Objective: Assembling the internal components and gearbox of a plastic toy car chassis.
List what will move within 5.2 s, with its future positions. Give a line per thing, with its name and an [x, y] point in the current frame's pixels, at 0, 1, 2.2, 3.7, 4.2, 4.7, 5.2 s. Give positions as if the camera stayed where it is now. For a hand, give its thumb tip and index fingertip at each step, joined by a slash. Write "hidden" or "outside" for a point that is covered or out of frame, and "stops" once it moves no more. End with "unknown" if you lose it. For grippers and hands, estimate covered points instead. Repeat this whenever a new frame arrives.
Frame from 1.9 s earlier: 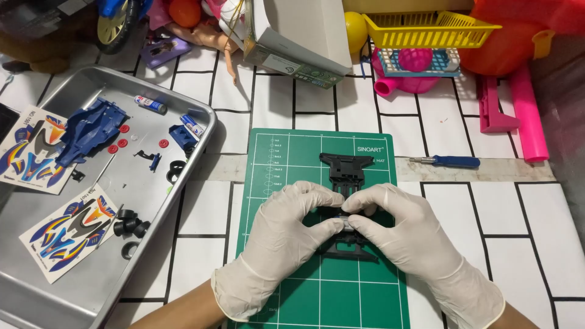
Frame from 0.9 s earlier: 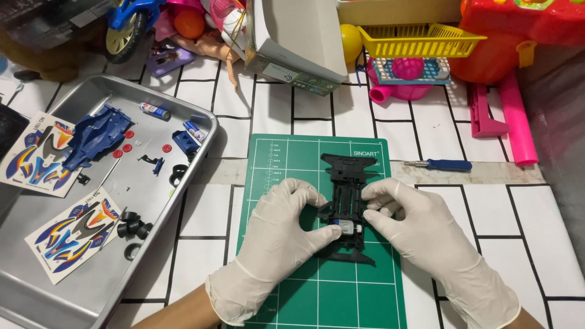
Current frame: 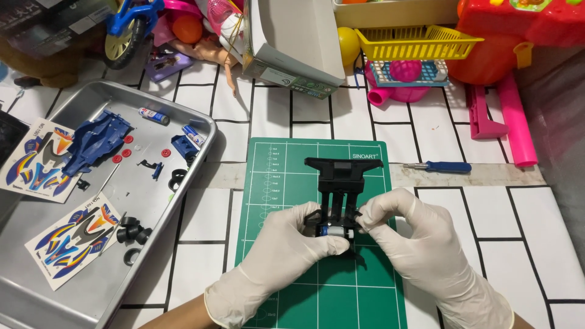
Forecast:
black toy car chassis: [340, 203] [337, 206] [341, 201] [332, 215] [337, 210] [338, 210] [334, 205]
left hand: [347, 245]/[342, 229] [348, 249]/[336, 227] [342, 232]/[330, 226] [350, 254]/[341, 213] [345, 252]/[344, 203] [346, 249]/[340, 201] [342, 237]/[326, 178]
right hand: [365, 222]/[372, 223] [360, 223]/[370, 225] [363, 219]/[370, 221] [356, 227]/[366, 231] [360, 225]/[372, 228] [362, 225]/[371, 227] [357, 218]/[357, 213]

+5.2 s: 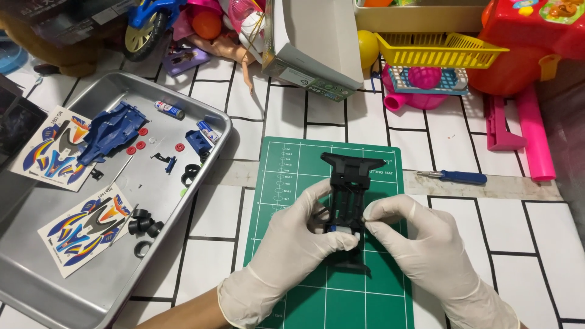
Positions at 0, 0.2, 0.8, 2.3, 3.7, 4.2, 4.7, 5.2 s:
black toy car chassis: [348, 208] [348, 205] [335, 198] [329, 195] stops
black wheel hub: [144, 224] [144, 224] [144, 224] [144, 224] hidden hidden [156, 203] [161, 196]
left hand: [356, 242]/[341, 181] [347, 229]/[328, 174] [320, 203]/[321, 172] [116, 176]/[108, 164] [214, 187]/[219, 171] [148, 224]/[156, 215] [161, 218]/[154, 204] [163, 213]/[170, 174]
right hand: [371, 224]/[371, 218] [368, 224]/[366, 213] [360, 216]/[354, 205] [372, 227]/[362, 211] [400, 229]/[387, 227] [375, 237]/[360, 227] [375, 239]/[362, 228] [368, 248]/[358, 237]

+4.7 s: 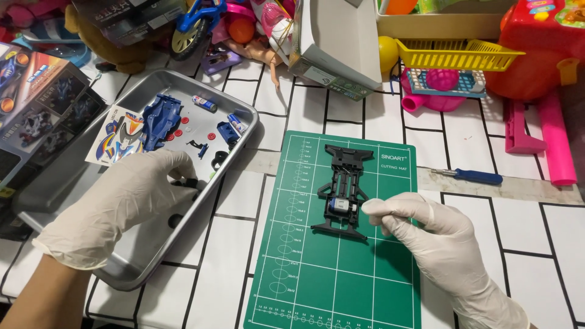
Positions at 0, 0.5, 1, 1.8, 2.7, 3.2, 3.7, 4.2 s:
black wheel hub: [189, 183] [195, 176] [249, 188] [354, 200] [354, 213] [354, 224] [356, 225] [354, 221]
left hand: [193, 195]/[188, 184] [196, 191]/[204, 156] [256, 202]/[270, 181] [352, 212]/[360, 188] [358, 221]/[365, 199] [355, 217]/[369, 211] [358, 243]/[368, 211] [355, 240]/[365, 205]
right hand: [383, 222]/[371, 210] [377, 229]/[367, 218] [379, 223]/[370, 211] [380, 212]/[374, 202] [373, 225]/[362, 230] [369, 234]/[361, 239] [380, 234]/[375, 221] [370, 234]/[364, 229]

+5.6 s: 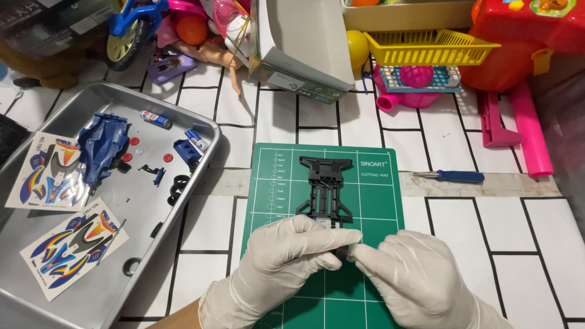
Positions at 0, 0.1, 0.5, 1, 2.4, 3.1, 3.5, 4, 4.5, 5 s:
black wheel hub: [342, 252] [342, 252] [341, 252] [340, 257] [342, 261] [337, 265] [340, 266] [338, 266] [341, 265] [340, 260]
left hand: [340, 262]/[351, 235] [342, 265]/[351, 238] [344, 268]/[351, 234] [343, 277]/[351, 237] [346, 283]/[350, 243] [345, 287]/[337, 263] [351, 284]/[359, 248] [344, 298]/[347, 248] [331, 280]/[334, 216] [211, 180]/[174, 200]
right hand: [363, 260]/[358, 245] [376, 261]/[359, 246] [362, 261]/[356, 247] [358, 262]/[353, 252] [360, 266]/[354, 255] [360, 268]/[350, 253] [353, 268]/[352, 269] [358, 269]/[353, 263] [345, 264]/[346, 253] [347, 264]/[346, 258]

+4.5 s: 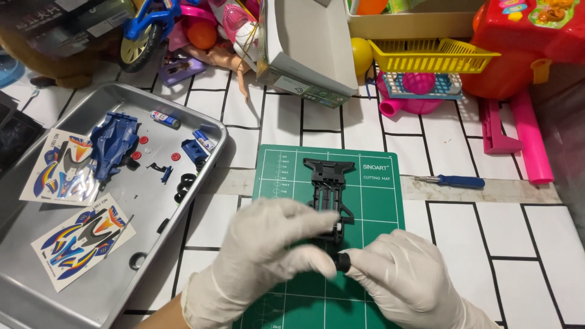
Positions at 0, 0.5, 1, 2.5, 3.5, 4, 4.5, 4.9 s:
black wheel hub: [342, 261] [342, 257] [350, 245] [347, 256] stops
black rubber tire: [188, 179] hidden hidden [342, 255] stops
left hand: [332, 276]/[336, 213] [217, 179]/[181, 197] [264, 189]/[258, 171] [341, 274]/[344, 238] [340, 271]/[343, 240] [341, 275]/[342, 242] stops
right hand: [346, 261]/[347, 249] [348, 261]/[347, 255] [358, 249]/[355, 241] [354, 256]/[350, 248] [356, 258]/[350, 248] [354, 259]/[353, 250] stops

